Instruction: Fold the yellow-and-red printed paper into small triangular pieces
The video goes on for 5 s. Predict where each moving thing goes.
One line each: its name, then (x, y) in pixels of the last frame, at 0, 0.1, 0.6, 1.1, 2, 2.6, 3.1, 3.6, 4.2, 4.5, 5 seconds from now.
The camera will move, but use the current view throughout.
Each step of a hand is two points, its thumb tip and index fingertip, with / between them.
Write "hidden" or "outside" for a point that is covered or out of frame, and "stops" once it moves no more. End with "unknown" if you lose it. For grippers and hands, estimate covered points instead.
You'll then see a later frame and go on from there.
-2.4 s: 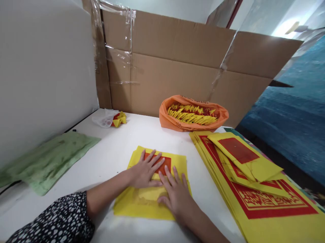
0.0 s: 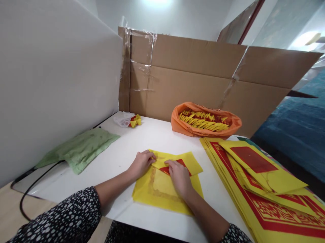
yellow paper with red foil square: (175, 165) (175, 166) (177, 167) (179, 168) (182, 171) (181, 170) (180, 168) (181, 168) (181, 170) (182, 172) (186, 171)
left hand: (154, 159)/(156, 161) (154, 159)/(155, 162) (164, 185)/(168, 172) (167, 178)/(174, 171) (161, 175)/(168, 171) (162, 171)/(169, 167) (158, 163)/(164, 157) (161, 158)/(164, 161) (161, 158)/(163, 162) (162, 177)/(169, 169) (178, 198)/(180, 183)
right hand: (172, 167)/(165, 163) (172, 167)/(165, 164) (176, 182)/(170, 176) (187, 184)/(183, 180) (190, 171)/(178, 160) (172, 181)/(161, 170) (175, 166)/(177, 172) (177, 167)/(172, 167) (177, 167)/(172, 167) (182, 185)/(172, 176) (204, 165)/(201, 161)

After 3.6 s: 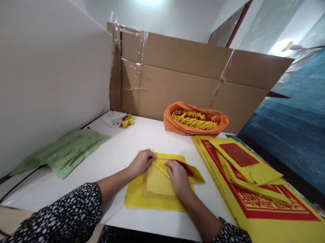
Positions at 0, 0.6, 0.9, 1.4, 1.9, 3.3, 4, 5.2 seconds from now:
yellow paper with red foil square: (173, 167) (173, 169) (174, 171) (178, 170) (175, 162) (166, 170) (166, 169) (165, 178)
left hand: (153, 158)/(156, 161) (153, 158)/(155, 163) (154, 177)/(161, 169) (169, 197)/(172, 182) (163, 165)/(171, 157) (156, 170)/(164, 166) (155, 168)/(162, 163) (159, 175)/(167, 173)
right hand: (169, 167)/(164, 167) (169, 166)/(164, 167) (174, 184)/(164, 176) (194, 164)/(192, 159) (182, 166)/(180, 166) (172, 176)/(167, 168) (168, 190)/(163, 170) (172, 191)/(161, 186)

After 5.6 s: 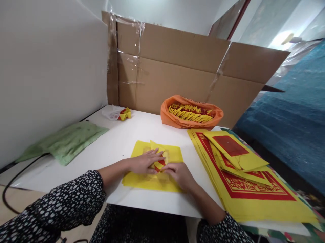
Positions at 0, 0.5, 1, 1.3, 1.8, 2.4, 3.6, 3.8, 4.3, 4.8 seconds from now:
yellow paper with red foil square: (159, 162) (160, 158) (162, 159) (161, 159) (160, 159) (155, 151) (156, 150) (153, 155) (155, 167) (156, 167)
left hand: (157, 173)/(165, 159) (159, 160)/(153, 160) (159, 160)/(153, 159) (158, 160)/(153, 159) (157, 160)/(159, 150) (153, 146)/(148, 135) (157, 153)/(161, 141) (154, 154)/(161, 142) (154, 161)/(164, 153) (155, 165)/(167, 152)
right hand: (165, 170)/(161, 171) (163, 169)/(159, 163) (156, 186)/(156, 170) (155, 185)/(155, 170) (154, 179)/(157, 167) (154, 165)/(152, 160) (167, 147)/(167, 137) (158, 155)/(155, 146) (159, 177)/(151, 172) (155, 182)/(150, 175)

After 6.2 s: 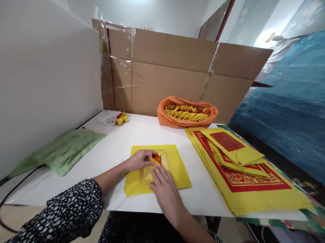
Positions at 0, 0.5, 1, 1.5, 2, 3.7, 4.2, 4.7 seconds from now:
yellow paper with red foil square: (157, 161) (158, 160) (156, 158) (156, 151) (156, 148) hidden hidden hidden
left hand: (155, 164)/(148, 163) (153, 160)/(150, 161) (151, 161)/(158, 151) (155, 145)/(156, 149) (152, 140)/(156, 145) (150, 148)/(156, 149) stops
right hand: (152, 180)/(150, 169) (148, 185)/(149, 170) (145, 189)/(149, 171) (157, 163)/(157, 153) (159, 152)/(163, 159) unknown

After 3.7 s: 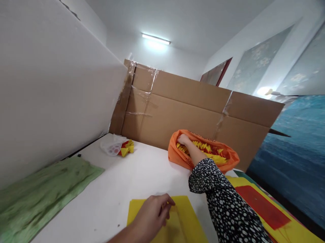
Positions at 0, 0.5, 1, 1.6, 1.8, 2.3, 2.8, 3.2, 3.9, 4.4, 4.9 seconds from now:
yellow paper sheets with red foil square: (263, 207) (263, 207) (263, 207) (262, 199) (264, 197) (235, 209) (238, 221) (234, 203) (202, 179) (207, 200) (208, 205)
left hand: (167, 206)/(174, 208) (167, 208)/(174, 209) (169, 205)/(174, 206) outside/(190, 217) (182, 242)/(188, 216) (208, 189)/(206, 201) outside/(243, 208) (254, 222)/(239, 194) (205, 191)/(196, 175) (210, 202)/(205, 190) (206, 204)/(201, 198)

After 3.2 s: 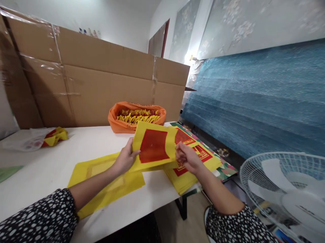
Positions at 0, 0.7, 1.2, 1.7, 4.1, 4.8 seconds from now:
yellow paper sheets with red foil square: (153, 146) (132, 141) (134, 154) (134, 156) hidden (100, 180)
left hand: (142, 149)/(141, 138) (117, 146)/(116, 139) (117, 151)/(119, 146) (117, 153)/(119, 152) unknown
right hand: (180, 142)/(178, 150) (180, 135)/(177, 134) (164, 138)/(163, 131) (163, 147)/(162, 149) (196, 143)/(195, 140) (133, 170)/(132, 159)

